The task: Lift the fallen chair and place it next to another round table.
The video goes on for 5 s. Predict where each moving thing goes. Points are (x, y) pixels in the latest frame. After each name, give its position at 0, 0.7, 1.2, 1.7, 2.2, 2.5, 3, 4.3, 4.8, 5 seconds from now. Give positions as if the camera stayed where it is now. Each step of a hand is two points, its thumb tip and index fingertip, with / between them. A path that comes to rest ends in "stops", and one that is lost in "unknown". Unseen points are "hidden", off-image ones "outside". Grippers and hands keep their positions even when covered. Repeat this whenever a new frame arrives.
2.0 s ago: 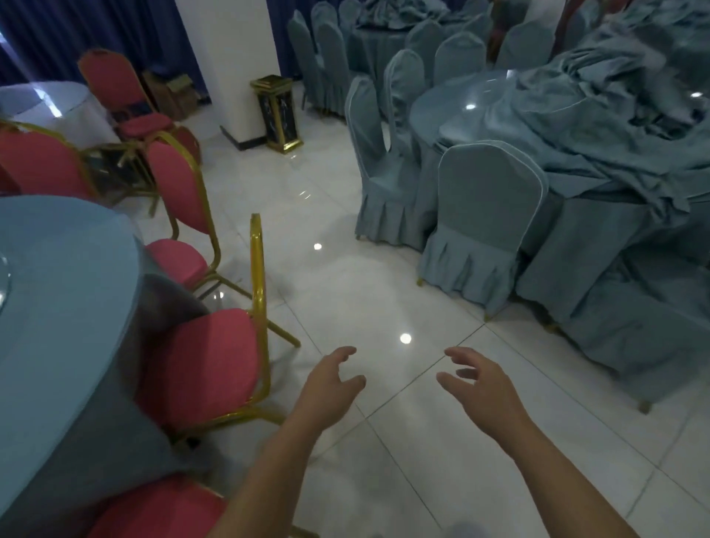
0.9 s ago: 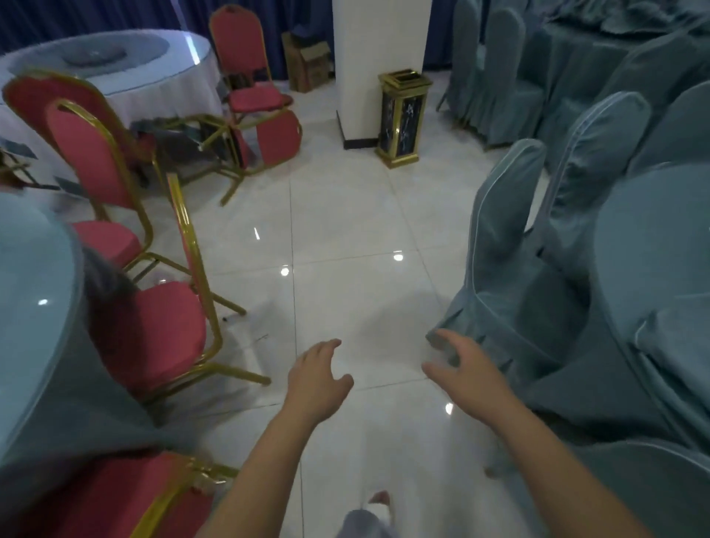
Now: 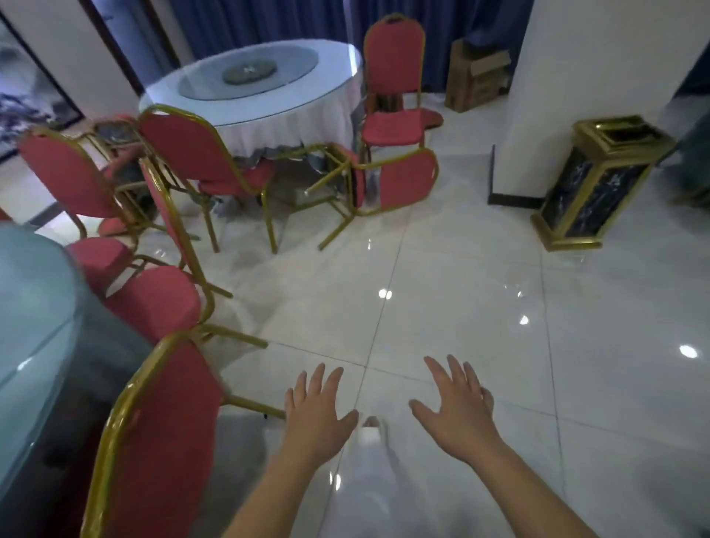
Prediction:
red chair with gold frame: (363, 183) (363, 183) (363, 183) (363, 183) (363, 183) (363, 183) (352, 176) (372, 115) (353, 126) (349, 135)
left hand: (354, 403)/(336, 362) (392, 186)/(387, 170) (388, 145)/(382, 137) (402, 117)/(395, 117) (408, 119)/(401, 122) (407, 139)/(401, 142) (409, 163)/(408, 164) (396, 81)/(395, 76) (371, 99)/(350, 99) (359, 97)/(339, 92)
right hand: (412, 396)/(430, 354) (439, 176)/(452, 164) (437, 135)/(443, 130) (447, 109)/(456, 108) (451, 115)/(455, 116) (442, 134)/(445, 134) (429, 156)/(426, 159) (435, 62)/(436, 60) (392, 69)/(398, 67) (391, 87)/(380, 86)

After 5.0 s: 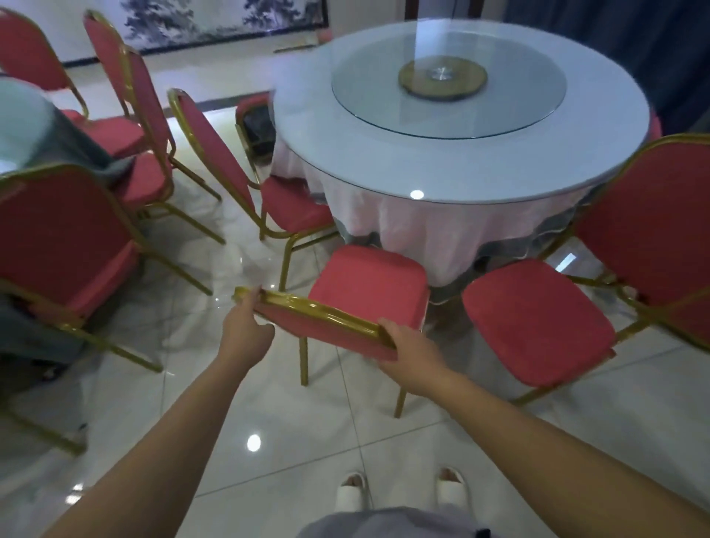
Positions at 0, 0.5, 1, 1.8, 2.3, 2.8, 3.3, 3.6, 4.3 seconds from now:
red chair with gold frame: (701, 314) (701, 314) (701, 314) (701, 314) (701, 314) (701, 314) (701, 314) (701, 314) (632, 295)
left hand: (270, 325)/(255, 284) (477, 356)/(485, 313) (686, 425)/(690, 384) outside outside outside outside outside (698, 335)/(699, 342)
right hand: (377, 358)/(374, 326) (523, 386)/(535, 361) outside outside outside outside outside outside (705, 282)/(701, 288)

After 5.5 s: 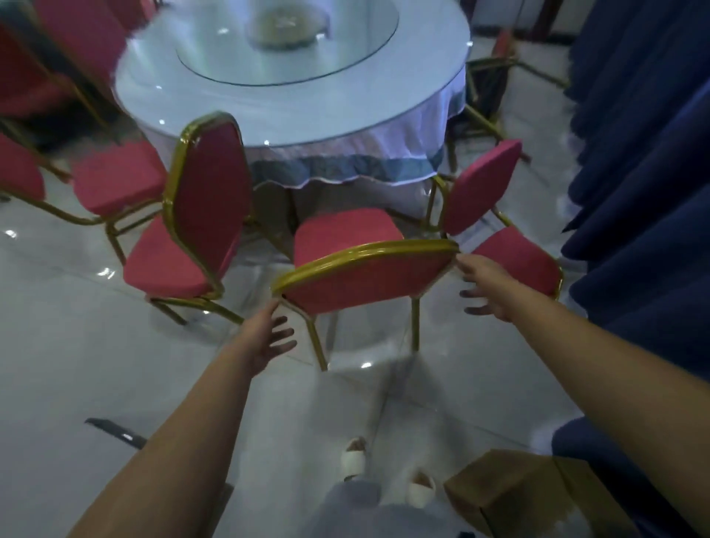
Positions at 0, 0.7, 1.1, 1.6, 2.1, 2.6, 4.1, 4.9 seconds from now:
red chair with gold frame: (490, 211) (490, 211) (490, 211) (490, 211) (490, 211) (477, 257) (458, 171) (440, 163)
left hand: (282, 300)/(286, 309) (460, 321)/(453, 323) (523, 266)/(514, 270) (539, 227)/(537, 233) (524, 258)/(524, 264) (496, 286)/(496, 300) (512, 141)/(504, 149) (594, 50)/(594, 53)
right hand: (455, 255)/(457, 262) (575, 318)/(582, 324) (607, 254)/(604, 263) (631, 229)/(634, 245) (579, 275)/(584, 279) (549, 299)/(558, 303) (593, 56)/(609, 49) (654, 26)/(653, 29)

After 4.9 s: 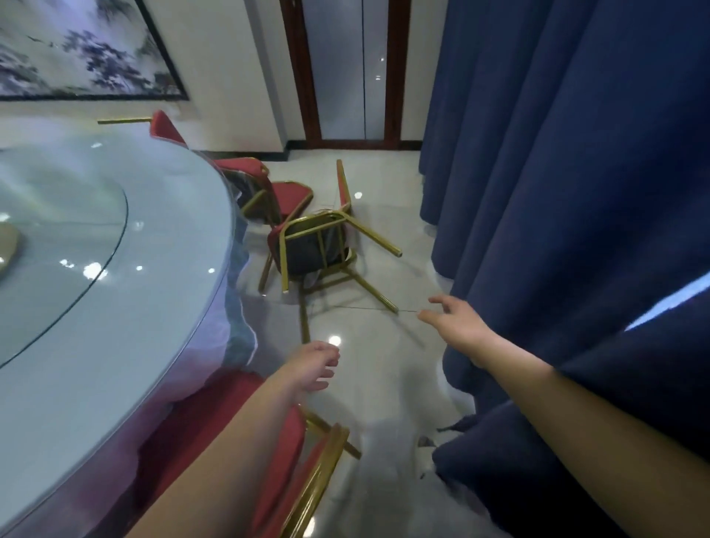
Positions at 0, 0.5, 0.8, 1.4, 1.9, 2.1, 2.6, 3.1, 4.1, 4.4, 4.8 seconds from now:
red chair with gold frame: (314, 242) (314, 242) (314, 242) (314, 242) (314, 242) (314, 242) (314, 242) (313, 253) (330, 259) (321, 234) (324, 207)
left hand: (339, 355)/(342, 354) (356, 265)/(361, 267) (350, 213)/(354, 214) (342, 162)/(344, 162) (360, 134)/(356, 141) (363, 128)/(358, 135) (345, 128)/(340, 138) (336, 144)/(329, 152) (342, 155)/(342, 158) (340, 119)/(340, 121) (353, 77)/(338, 72)
right hand: (419, 309)/(426, 294) (403, 226)/(408, 224) (395, 176)/(401, 175) (376, 149)/(377, 150) (381, 130)/(381, 135) (384, 125)/(384, 130) (369, 106)/(368, 110) (346, 125)/(346, 129) (358, 126)/(356, 131) (349, 104)/(337, 107) (332, 79)/(329, 76)

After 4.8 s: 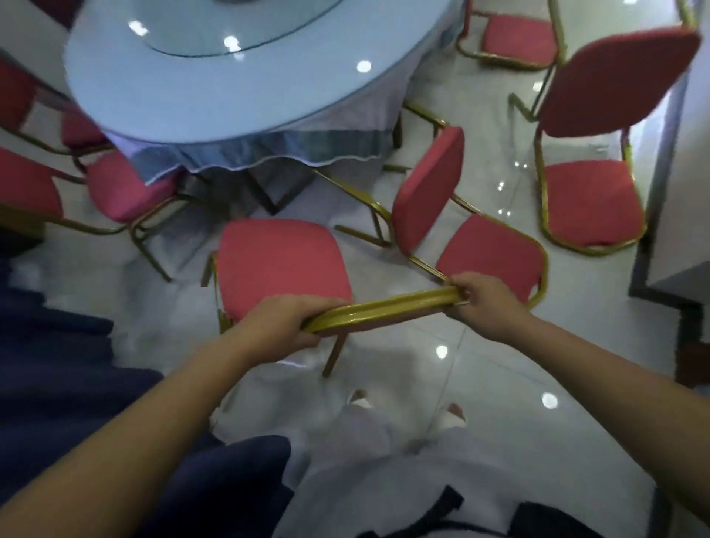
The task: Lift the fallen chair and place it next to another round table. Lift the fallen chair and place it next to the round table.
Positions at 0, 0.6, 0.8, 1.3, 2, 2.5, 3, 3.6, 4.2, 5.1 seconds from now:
red chair with gold frame: (297, 277) (225, 256) (209, 265) (192, 271) stops
red chair with gold frame: (446, 216) (446, 216) (446, 216) (446, 216) (446, 216) (446, 216) (446, 216) (447, 240) (454, 200) (354, 234)
left hand: (323, 337)/(353, 301) (47, 326)/(61, 310) (43, 322)/(61, 288) (255, 274)/(268, 259) (449, 245)/(450, 241) (479, 253)/(473, 255) (468, 286)/(465, 300) (466, 284)/(470, 298) (514, 253)/(521, 263) (341, 266)/(348, 265)
right hand: (445, 314)/(445, 304) (111, 316)/(123, 305) (127, 324)/(133, 308) (371, 300)/(386, 287) (587, 299)/(590, 298) (591, 293)/(597, 298) (535, 301)/(543, 310) (541, 293)/(546, 295) (631, 214)/(660, 197) (420, 211)/(396, 181)

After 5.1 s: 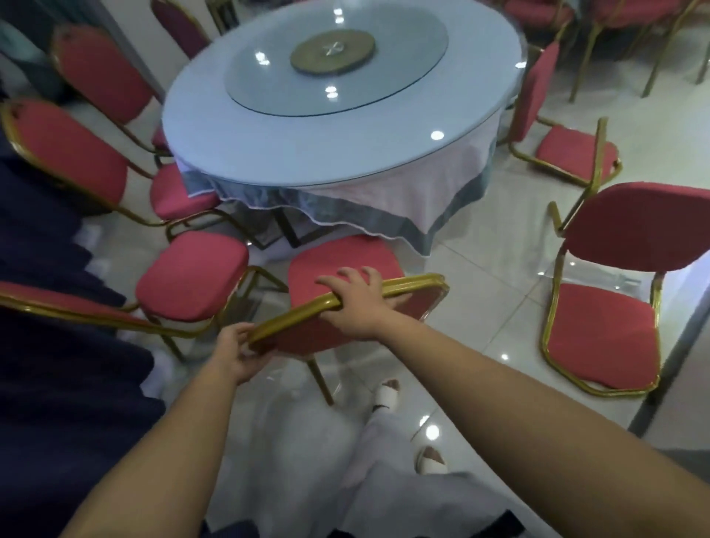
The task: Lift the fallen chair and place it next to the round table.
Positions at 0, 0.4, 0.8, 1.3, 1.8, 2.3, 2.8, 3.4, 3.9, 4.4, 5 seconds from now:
red chair with gold frame: (621, 266) (621, 266) (621, 266) (621, 266) (621, 266) (621, 266) (621, 266) (621, 266) (621, 266) (620, 247) (606, 249)
left hand: (259, 330)/(263, 333) (335, 382)/(334, 384) (432, 410)/(435, 414) (542, 346)/(544, 348) (549, 242)/(550, 245) (566, 130)/(566, 134) (653, 86)/(654, 92) (709, 109)/(707, 118) outside outside (703, 225)/(703, 233)
right hand: (319, 310)/(314, 276) (450, 381)/(455, 341) (570, 483)/(594, 452) (694, 416)/(706, 401) (705, 268)/outside (708, 164)/outside outside (697, 173)/(685, 191) (620, 187)/(609, 188) (610, 217)/(603, 211) (596, 213)/(574, 216)

